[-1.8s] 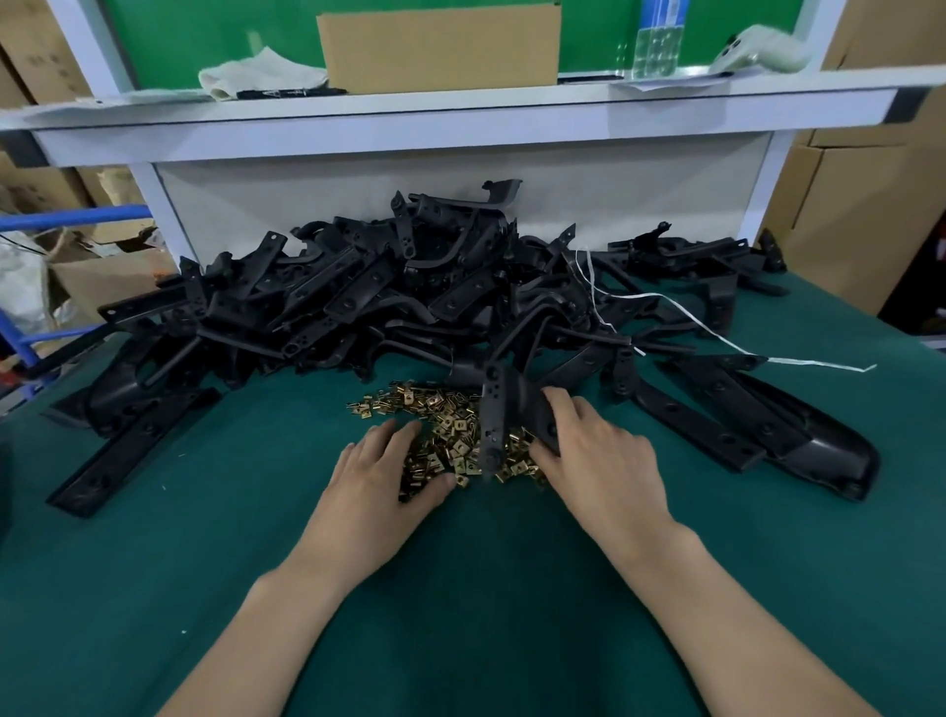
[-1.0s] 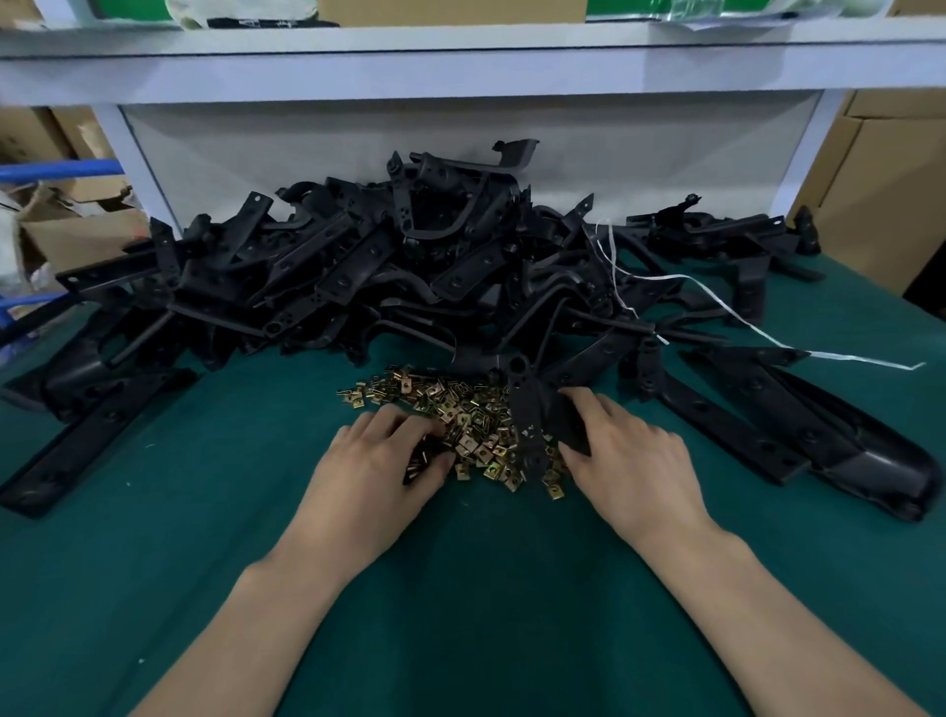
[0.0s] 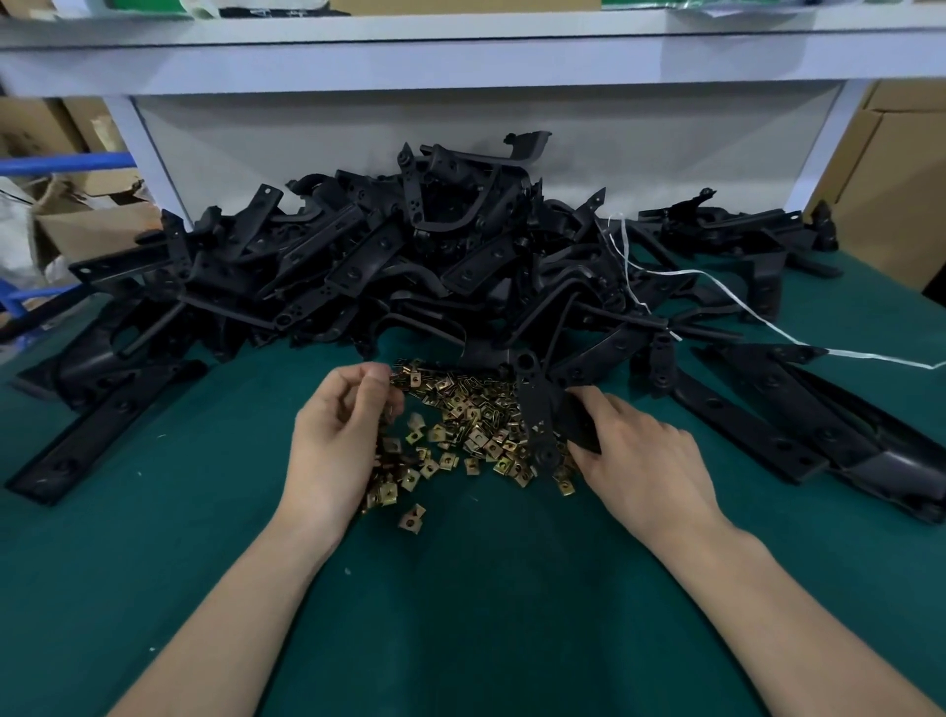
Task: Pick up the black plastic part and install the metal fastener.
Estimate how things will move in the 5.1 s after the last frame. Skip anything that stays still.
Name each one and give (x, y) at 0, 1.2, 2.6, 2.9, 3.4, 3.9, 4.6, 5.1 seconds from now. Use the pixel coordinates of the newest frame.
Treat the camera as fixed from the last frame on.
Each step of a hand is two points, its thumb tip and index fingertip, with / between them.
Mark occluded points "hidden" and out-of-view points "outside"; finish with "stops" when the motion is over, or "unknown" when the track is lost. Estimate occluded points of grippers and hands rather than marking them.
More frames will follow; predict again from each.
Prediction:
black plastic bracket: (556, 409) (556, 410) (559, 413) (549, 424) (538, 431) (531, 430) (528, 434) (515, 432)
brass clip nut: (393, 375) (485, 418) (467, 409) (477, 415) (484, 417) (485, 416) (486, 419) (475, 416)
left hand: (376, 369)/(393, 377) (476, 432)/(492, 390) (461, 418)/(466, 405) (474, 426)/(477, 405) (480, 430)/(484, 408) (478, 429)/(488, 407) (479, 431)/(493, 414) (469, 423)/(478, 416)
right hand: (566, 434)/(569, 396) (561, 432)/(565, 394) (555, 444)/(556, 395) (548, 452)/(547, 398) (537, 460)/(531, 394) (548, 464)/(540, 394) (543, 464)/(536, 398) (543, 471)/(540, 402)

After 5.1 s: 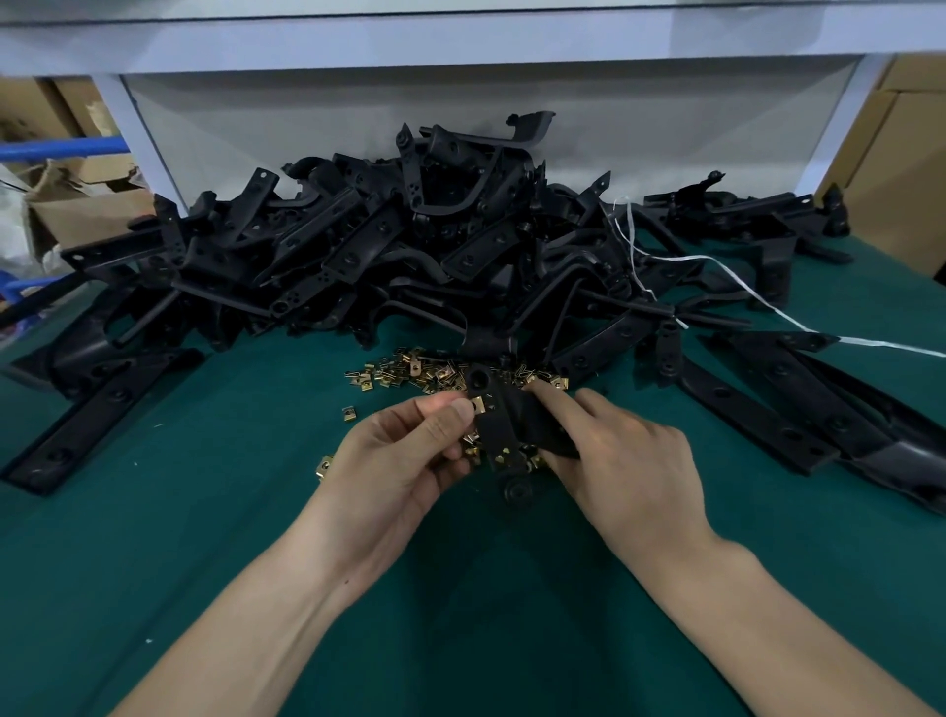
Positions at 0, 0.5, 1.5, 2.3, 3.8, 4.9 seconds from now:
black plastic bracket: (517, 421) (479, 397) (472, 413) (475, 419) (491, 409) (500, 416)
brass clip nut: (476, 405) (427, 398) (424, 416) (428, 421) (459, 391) (469, 398)
left hand: (470, 412)/(479, 405) (485, 400)/(484, 409) (460, 405)/(445, 459) (461, 408)/(433, 468) (479, 420)/(454, 398) (426, 384)/(484, 397)
right hand: (546, 461)/(543, 391) (517, 489)/(528, 384) (496, 497)/(503, 408) (493, 485)/(499, 401) (491, 456)/(505, 381) (502, 461)/(507, 390)

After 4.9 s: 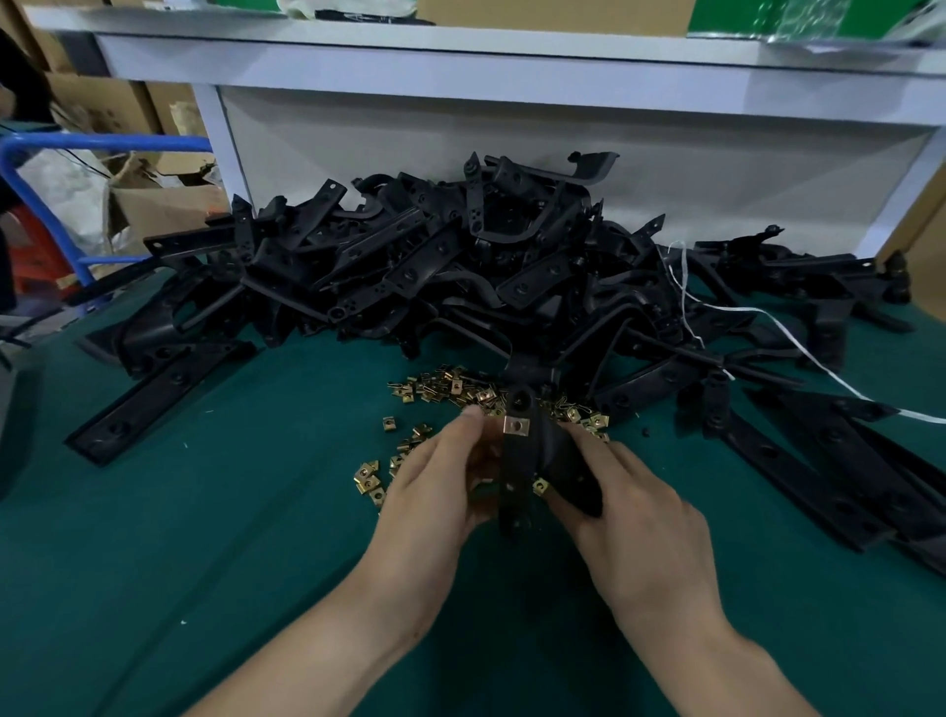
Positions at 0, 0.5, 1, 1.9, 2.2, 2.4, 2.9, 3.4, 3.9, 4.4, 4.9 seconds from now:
black plastic bracket: (545, 448) (547, 453) (596, 428) (598, 427) (600, 426) (601, 426) (573, 440) (563, 464) (575, 452) (590, 431) (584, 433)
brass clip nut: (516, 426) (519, 426) (574, 403) (575, 400) (576, 397) (576, 397) (543, 422) (530, 452) (546, 426) (566, 399) (559, 402)
left hand: (479, 407)/(535, 428) (500, 419)/(539, 433) (500, 478)/(458, 409) (463, 449)/(449, 459) (446, 441)/(440, 453) (452, 440)/(443, 454) (529, 452)/(548, 446) (524, 451)/(538, 490) (513, 429)/(538, 450) (497, 430)/(516, 425) (505, 408)/(498, 456)
right hand: (539, 492)/(552, 422) (539, 495)/(552, 419) (598, 468)/(615, 406) (589, 460)/(605, 406) (591, 460)/(605, 409) (591, 460)/(607, 410) (573, 481)/(582, 415) (572, 504)/(571, 428) (557, 483)/(568, 413) (587, 458)/(592, 404) (583, 456)/(590, 401)

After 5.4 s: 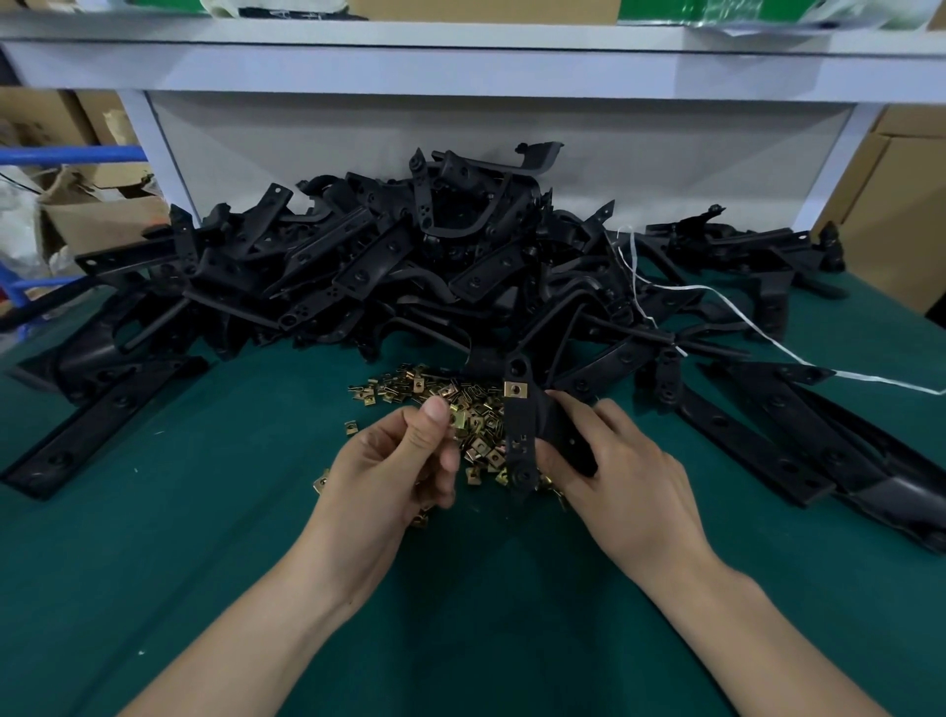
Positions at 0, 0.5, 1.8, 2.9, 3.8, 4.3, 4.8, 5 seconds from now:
black plastic bracket: (541, 418) (545, 414) (538, 419) (536, 421) (528, 417) (516, 426) stops
brass clip nut: (516, 390) (520, 386) (513, 391) (510, 395) (496, 407) (479, 419) (473, 424) (473, 424)
brass clip nut: (457, 418) (467, 421) (487, 446) (489, 451) (479, 456) (467, 468) (471, 475) (471, 477)
left hand: (440, 402)/(449, 444) (469, 438)/(473, 415) (482, 458)/(495, 438) (478, 453)/(496, 430) (509, 456)/(528, 430) (520, 469)/(480, 505) (516, 473)/(475, 526) (515, 473)/(472, 528)
right hand: (542, 442)/(546, 391) (544, 439)/(550, 389) (539, 442)/(547, 391) (537, 441)/(547, 391) (526, 443)/(553, 410) (517, 451)/(541, 411) stops

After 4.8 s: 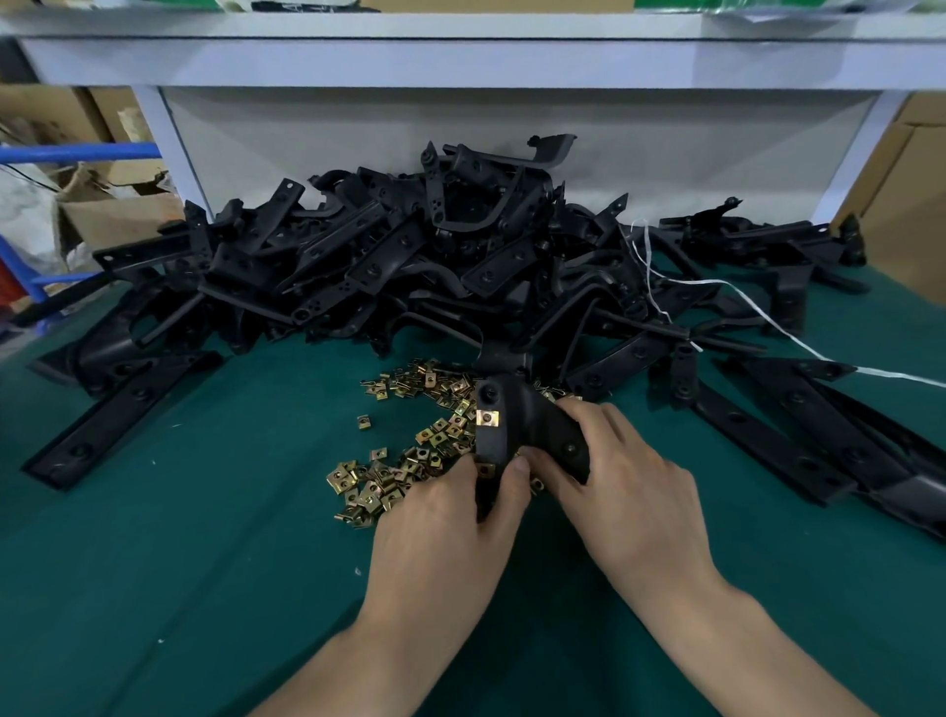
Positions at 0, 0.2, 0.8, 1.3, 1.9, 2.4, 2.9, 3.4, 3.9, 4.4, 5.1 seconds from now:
black plastic bracket: (525, 423) (525, 423) (524, 425) (522, 426) (536, 420) (537, 413) (567, 381) (545, 518) (541, 522) (545, 531) (551, 527)
brass clip nut: (486, 418) (487, 418) (487, 413) (485, 416) (503, 394) (504, 385) (580, 332) (494, 425) (493, 429) (492, 439) (490, 442)
brass clip nut: (485, 470) (485, 472) (491, 466) (491, 470) (503, 447) (499, 438) (611, 366) (543, 425) (543, 431) (543, 440) (541, 441)
left hand: (530, 468)/(488, 521) (529, 468)/(486, 523) (528, 473)/(490, 519) (525, 472)/(479, 535) (552, 478)/(492, 453) (526, 454)/(496, 448) (475, 429)/(490, 371) (453, 501)/(483, 410) (447, 483)/(478, 420) (470, 481)/(497, 421) (459, 476)/(491, 431)
right hand: (526, 449)/(552, 410) (524, 451)/(551, 410) (520, 451)/(546, 406) (517, 451)/(544, 406) (533, 450)/(545, 402) (522, 439)/(547, 402) (568, 416)/(549, 479) (527, 445)/(463, 522) (561, 456)/(549, 402) (540, 459)/(536, 412) (547, 466)/(535, 427)

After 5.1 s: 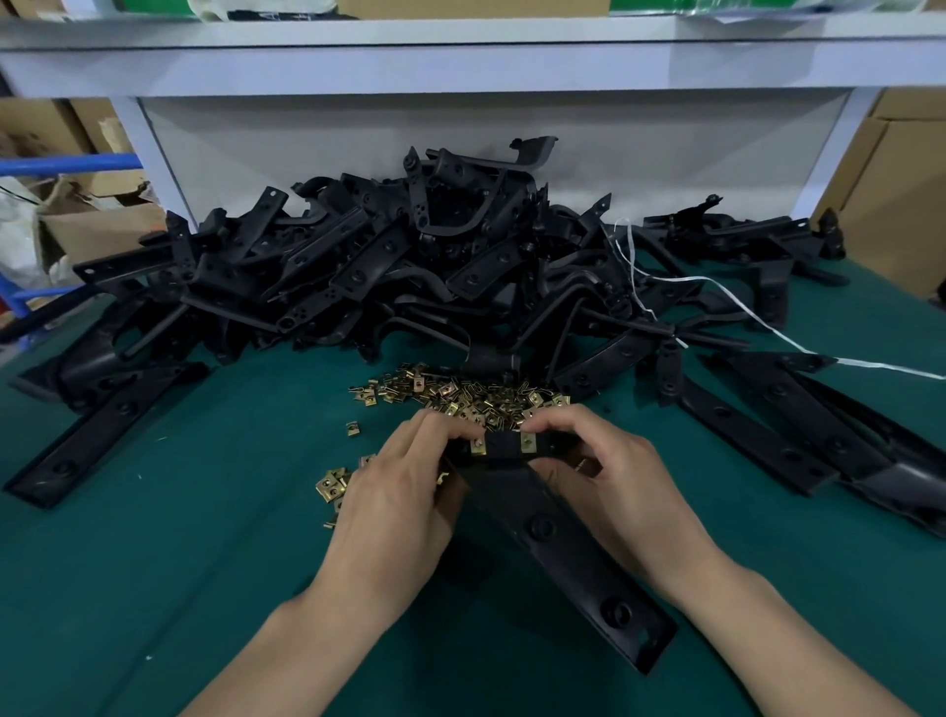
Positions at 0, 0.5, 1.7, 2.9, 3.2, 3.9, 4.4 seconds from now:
black plastic bracket: (540, 528) (536, 529) (539, 526) (514, 529) (491, 501) (485, 518) (484, 518)
brass clip nut: (477, 445) (477, 444) (477, 448) (455, 462) (479, 418) (477, 436) (477, 439)
brass clip nut: (528, 442) (529, 443) (525, 445) (492, 430) (533, 414) (532, 431) (534, 432)
left hand: (448, 480)/(478, 434) (463, 484)/(486, 423) (459, 479)/(487, 432) (501, 459)/(505, 408) (489, 451)/(472, 422) (494, 461)/(485, 420) (487, 461)/(484, 427)
right hand: (533, 467)/(521, 428) (531, 468)/(514, 419) (522, 465)/(517, 433) (508, 455)/(498, 406) (525, 447)/(534, 407) (514, 457)/(519, 416) (515, 461)/(520, 416)

